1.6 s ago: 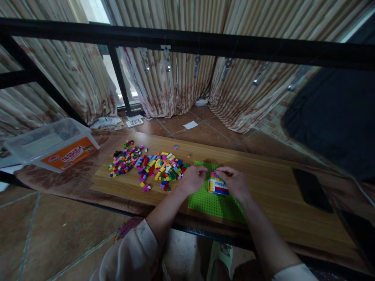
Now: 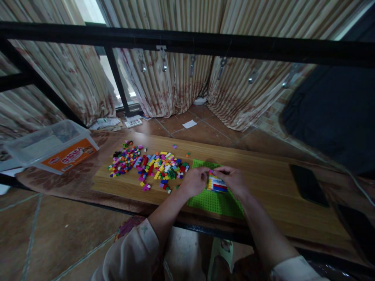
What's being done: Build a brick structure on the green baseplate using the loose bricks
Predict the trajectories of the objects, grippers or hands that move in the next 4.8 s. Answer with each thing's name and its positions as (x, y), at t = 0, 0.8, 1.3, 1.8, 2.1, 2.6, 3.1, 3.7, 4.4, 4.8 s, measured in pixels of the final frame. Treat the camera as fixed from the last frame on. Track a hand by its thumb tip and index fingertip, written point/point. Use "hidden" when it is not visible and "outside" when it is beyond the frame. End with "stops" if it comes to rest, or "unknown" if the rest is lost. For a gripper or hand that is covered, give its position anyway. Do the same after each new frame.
left hand: (206, 176)/(212, 171) (171, 173)/(177, 176) (169, 177)/(176, 175) (181, 163)/(183, 161) (200, 169)/(199, 165) (185, 170)/(192, 170) (174, 162)/(180, 160) (165, 159)/(171, 160) (151, 148)/(155, 145) (153, 149)/(158, 145)
right hand: (212, 171)/(212, 172) (229, 160)/(226, 162) (226, 161)/(224, 163) (226, 160)/(224, 161) (223, 163)/(220, 162) (221, 165)/(217, 164) (183, 191)/(179, 188) (187, 187)/(182, 186) (174, 176)/(170, 175) (172, 174)/(171, 177)

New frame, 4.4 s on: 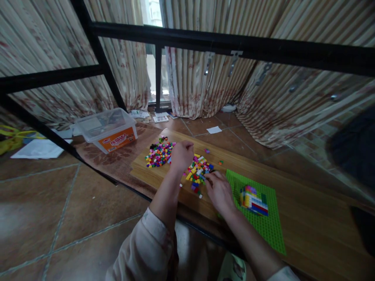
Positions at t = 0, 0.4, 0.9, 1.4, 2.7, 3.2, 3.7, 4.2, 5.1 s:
long light blue brick: hidden hidden (221, 181) (257, 195) (254, 188) (254, 189) (254, 188) (255, 191) (255, 191)
left hand: (190, 147)/(194, 145) (193, 148)/(197, 146) (216, 165)/(220, 166) (257, 193)/(256, 194) (254, 186)/(252, 189) (256, 186)/(251, 187) (258, 187)/(251, 186) (243, 167)/(238, 171) (207, 141)/(205, 145)
right hand: (207, 180)/(202, 178) (203, 178)/(202, 180) (228, 186)/(222, 186) (260, 199)/(254, 196) (261, 192)/(256, 190) (261, 192)/(257, 191) (260, 194)/(256, 190) (301, 186)/(293, 185) (222, 198)/(216, 196)

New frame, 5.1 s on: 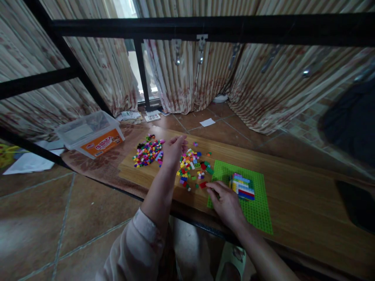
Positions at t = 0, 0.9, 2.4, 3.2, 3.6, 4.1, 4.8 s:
left hand: (187, 135)/(187, 139) (193, 140)/(192, 140) (239, 173)/(243, 175) (238, 174)/(242, 176) (229, 162)/(231, 166) (202, 165)/(206, 167) (194, 171)/(199, 172)
right hand: (209, 189)/(203, 188) (194, 180)/(192, 179) (247, 176)/(239, 173) (245, 175)/(239, 174) (267, 165)/(262, 166) (264, 165)/(261, 165) (261, 165)/(260, 165)

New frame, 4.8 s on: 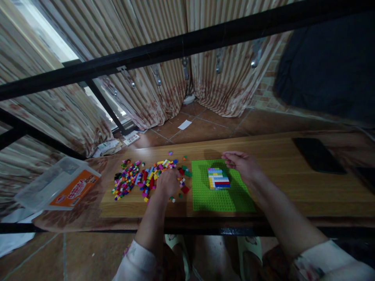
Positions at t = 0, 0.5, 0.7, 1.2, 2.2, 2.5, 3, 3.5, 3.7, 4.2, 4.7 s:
small orange brick: hidden (195, 167) (202, 164) (208, 165) (207, 169) (208, 169) (207, 170) hidden hidden hidden hidden
left hand: (175, 181)/(180, 180) (195, 170)/(197, 169) (203, 169)/(202, 165) (209, 169)/(210, 160) (205, 172)/(210, 171) (205, 173)/(211, 171) (205, 173)/(210, 171) (186, 173)/(192, 172) (180, 179)/(186, 178) (176, 180)/(182, 177) (190, 176)/(188, 170)
right hand: (225, 154)/(225, 154) (210, 164)/(209, 161) (205, 168)/(203, 165) (217, 157)/(214, 157) (220, 167)/(216, 167) (219, 168)/(217, 168) (219, 168)/(218, 167) (225, 157)/(224, 158) (223, 157)/(223, 159) stops

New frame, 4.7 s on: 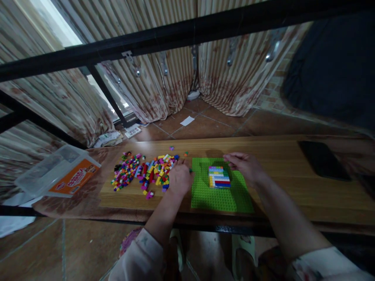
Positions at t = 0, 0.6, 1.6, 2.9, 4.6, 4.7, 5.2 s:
red brick: (186, 185) (187, 184) (220, 164) (226, 169) stops
left hand: (190, 172)/(188, 166) (187, 187)/(189, 185) (212, 166)/(210, 161) (211, 169)/(214, 167) (173, 163)/(178, 161) (156, 162)/(160, 159) (136, 177)/(138, 174)
right hand: (224, 156)/(223, 158) (226, 154)/(224, 156) (223, 169)/(220, 163) (225, 175)/(222, 171) (225, 169)/(223, 171) stops

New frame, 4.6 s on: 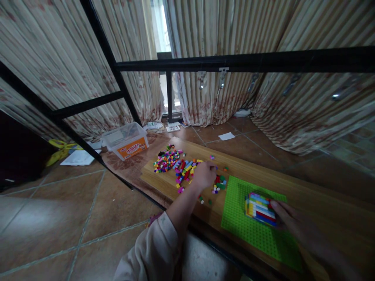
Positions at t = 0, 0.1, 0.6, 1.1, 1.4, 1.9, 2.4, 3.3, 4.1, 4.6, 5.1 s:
bunch of pale blue and purple bricks: hidden hidden hidden hidden (180, 156) (255, 187) (260, 192) (228, 188) (230, 189) (225, 186) (224, 190)
left hand: (214, 170)/(219, 170) (198, 162)/(201, 161) (174, 167)/(176, 165) (180, 169)/(180, 166) (185, 161)/(185, 158) (264, 196)/(255, 194) (272, 204)/(259, 201) (232, 199)/(232, 196) (236, 196)/(232, 192) (232, 192)/(228, 189) (226, 189)/(224, 187)
right hand: (271, 203)/(264, 205) (271, 204)/(265, 206) (269, 204)/(263, 205) (269, 204)/(264, 205) (276, 199)/(267, 204) (273, 191)/(265, 189) (261, 196)/(258, 196) (232, 182)/(227, 190) (235, 181)/(229, 186) (228, 181)/(224, 192) (230, 184)/(223, 191)

